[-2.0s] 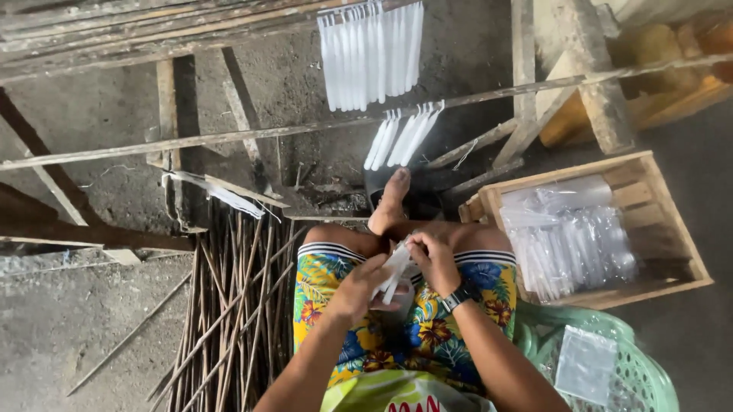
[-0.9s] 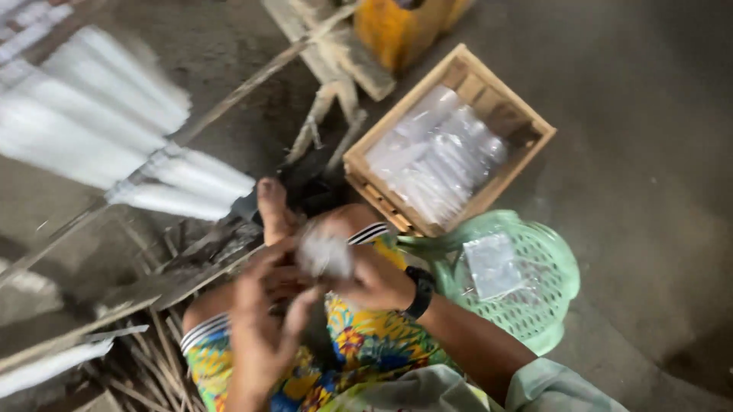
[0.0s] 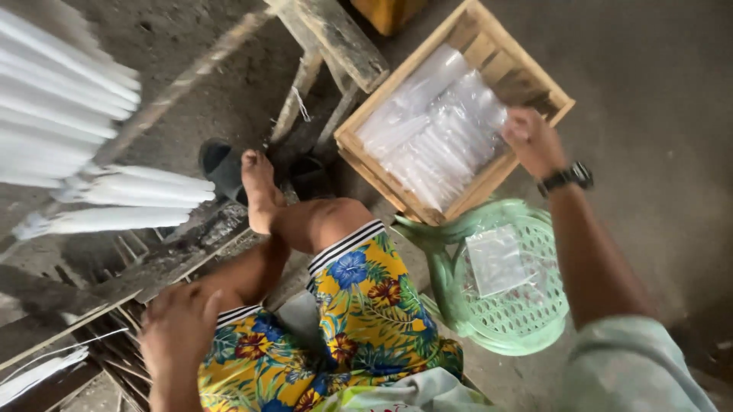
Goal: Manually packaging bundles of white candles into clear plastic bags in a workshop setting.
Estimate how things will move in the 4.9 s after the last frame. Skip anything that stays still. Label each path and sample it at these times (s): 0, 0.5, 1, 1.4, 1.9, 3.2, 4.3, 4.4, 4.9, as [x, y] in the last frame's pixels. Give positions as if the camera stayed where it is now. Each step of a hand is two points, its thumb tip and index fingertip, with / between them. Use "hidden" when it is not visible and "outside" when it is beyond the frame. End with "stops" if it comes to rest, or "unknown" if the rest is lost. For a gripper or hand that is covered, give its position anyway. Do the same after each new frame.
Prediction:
clear plastic bag: hidden [499, 266] [509, 266] [436, 318] [317, 382] [275, 394] [288, 370] [281, 361] [273, 358]
left hand: [217, 295]/[194, 287] [203, 301]/[183, 302] [198, 326]/[176, 313] [315, 374]/[289, 323] [266, 391]/[270, 385] outside/[237, 394] outside outside outside
right hand: [505, 131]/[511, 133] [528, 270]/[543, 262] [528, 258]/[533, 262] [451, 326]/[467, 326] [358, 361]/[363, 356] [282, 386]/[297, 385] [282, 387]/[316, 391] [284, 389]/[321, 388] [298, 352]/[305, 353]

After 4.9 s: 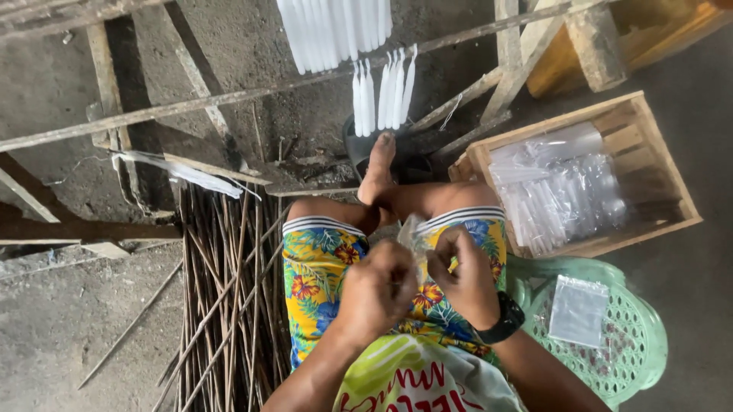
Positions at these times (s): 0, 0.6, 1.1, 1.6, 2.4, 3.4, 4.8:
clear plastic bag: [413, 246] [472, 114] [447, 92] [445, 89] [445, 90] [442, 91] [434, 97]
bundle of white candles: [376, 97] [376, 97] [373, 103] [374, 95] [381, 121] [377, 138] [254, 185]
left hand: [411, 267]/[403, 275] [369, 104]/[345, 91] [379, 101]/[362, 97] [393, 96]/[383, 96] [398, 108]/[389, 122] [387, 132]/[397, 127] [278, 185]/[278, 182]
right hand: [433, 252]/[442, 253] [496, 93]/[495, 92] [470, 67]/[468, 68] [475, 67]/[466, 72] [476, 68]/[467, 74] [466, 66]/[463, 68] [449, 71]/[444, 73]

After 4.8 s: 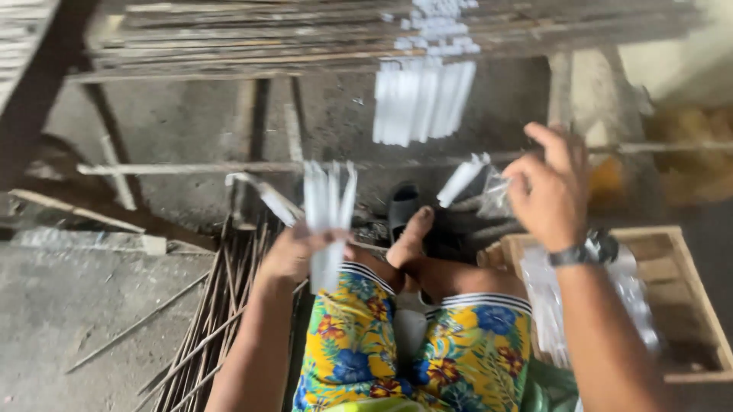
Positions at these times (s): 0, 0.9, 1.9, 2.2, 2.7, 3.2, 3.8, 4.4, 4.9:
clear plastic bag: [494, 195] [390, 183] [403, 155] [381, 171] [374, 178] [399, 173] [409, 268] [416, 285] [428, 294]
bundle of white candles: [328, 227] [222, 188] [25, 151] [30, 183] [9, 158] outside [389, 345] [398, 332] [400, 334]
long thin wooden stick: [435, 161] [387, 125] [423, 107] [438, 125] [429, 129] [441, 123] [431, 133] stops
left hand: [346, 232]/[343, 229] [246, 194]/[232, 190] [67, 148]/[36, 135] [37, 162]/[13, 169] [20, 179]/[10, 173] outside [411, 335]/[404, 344] [417, 315]/[417, 322] [407, 334]/[410, 336]
right hand: [511, 178]/[507, 178] [397, 151]/[395, 160] [414, 132]/[409, 137] [392, 141]/[387, 152] [393, 146]/[384, 157] [413, 145]/[402, 151] [425, 251]/[422, 250] [428, 274]/[419, 267] [409, 308]/[400, 304]

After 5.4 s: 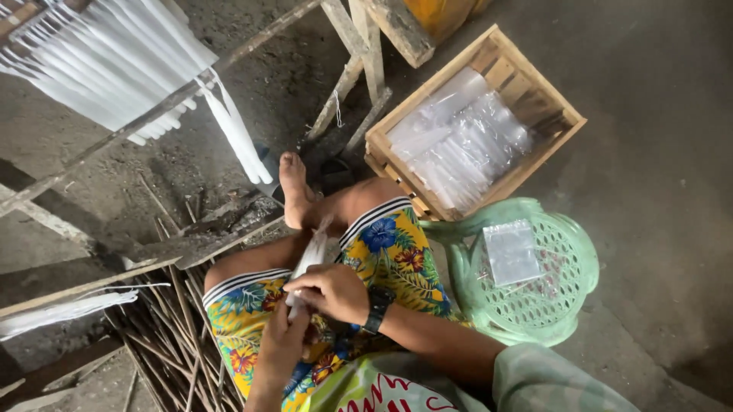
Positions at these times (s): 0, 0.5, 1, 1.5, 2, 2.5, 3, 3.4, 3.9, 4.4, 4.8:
clear plastic bag: [312, 269] [368, 194] [491, 125] [501, 117] hidden hidden hidden hidden hidden hidden hidden
bundle of white candles: [307, 280] [368, 194] [491, 125] [501, 117] hidden hidden hidden hidden hidden hidden hidden
small bunch of white candles: [238, 135] [238, 135] [238, 135] [238, 135] [238, 135] [248, 136] [329, 234] [338, 213] [355, 188] [394, 147] [341, 152]
long thin wooden stick: [160, 108] [160, 108] [160, 108] [154, 118] [147, 127] [122, 204] [236, 301] [273, 283] [291, 261] [265, 264] [252, 275]
left hand: [306, 307]/[308, 305] [291, 266]/[264, 256] [224, 282]/[218, 287] [265, 250]/[261, 246] [104, 181]/[59, 187] [35, 284]/outside [171, 408]/[155, 396] [209, 406]/[197, 394] [225, 376]/[211, 369] outside outside
right hand: [296, 289]/[286, 286] [405, 179]/[393, 178] [502, 136]/[504, 134] [574, 138]/[562, 123] [391, 181]/[384, 168] [292, 189]/[283, 142] [296, 276]/[317, 252] [327, 242]/[337, 235] [362, 188]/[369, 190] [394, 133]/[400, 130] [354, 123]/[359, 120]

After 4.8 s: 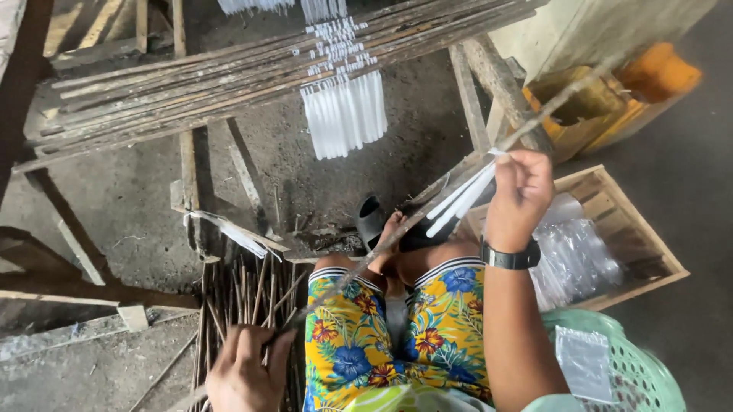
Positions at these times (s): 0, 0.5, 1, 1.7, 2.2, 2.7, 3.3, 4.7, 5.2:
small bunch of white candles: [462, 198] [471, 189] [470, 187] [485, 169] [559, 159] [466, 213] [388, 251] [476, 180] [486, 161]
long thin wooden stick: [384, 246] [377, 282] [391, 288] [391, 273] [133, 326] hidden hidden hidden hidden
left hand: [290, 334]/[273, 338] [311, 350]/[300, 365] [322, 364]/[326, 385] [300, 370]/[299, 367] outside unknown
right hand: [506, 158]/[511, 157] [496, 154]/[500, 151] [495, 146]/[497, 145] [517, 127]/[523, 122] [562, 122]/[556, 118] [483, 182]/[481, 185] [462, 232]/[445, 232] [509, 145]/[512, 139] [532, 105]/[533, 113]

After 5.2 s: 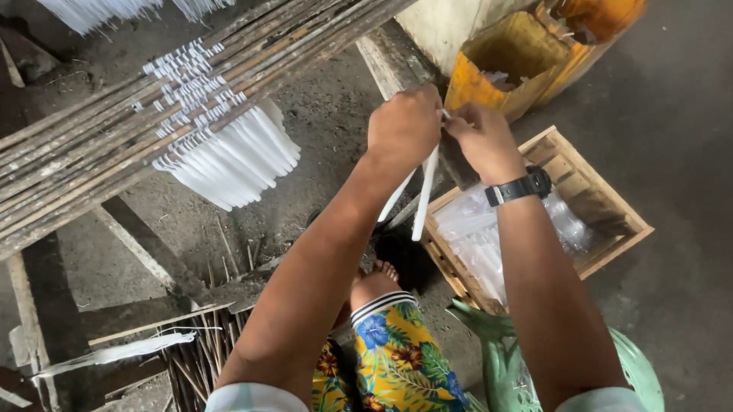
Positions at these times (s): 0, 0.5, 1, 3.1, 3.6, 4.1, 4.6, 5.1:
small bunch of white candles: [415, 183] [423, 162] stops
wooden stick with hanging white candles: [204, 135] [204, 135] [204, 135] [215, 203] [238, 268] stops
clear plastic bag: [555, 372] [555, 372] hidden [577, 382] outside outside outside outside
left hand: [433, 111]/[426, 118] [398, 174]/[388, 169] [281, 321]/[285, 313] [194, 288]/[179, 261] outside outside outside outside
right hand: [448, 120]/[452, 126] [502, 173]/[510, 160] [495, 346]/[486, 350] [610, 387]/[601, 385] outside outside outside outside

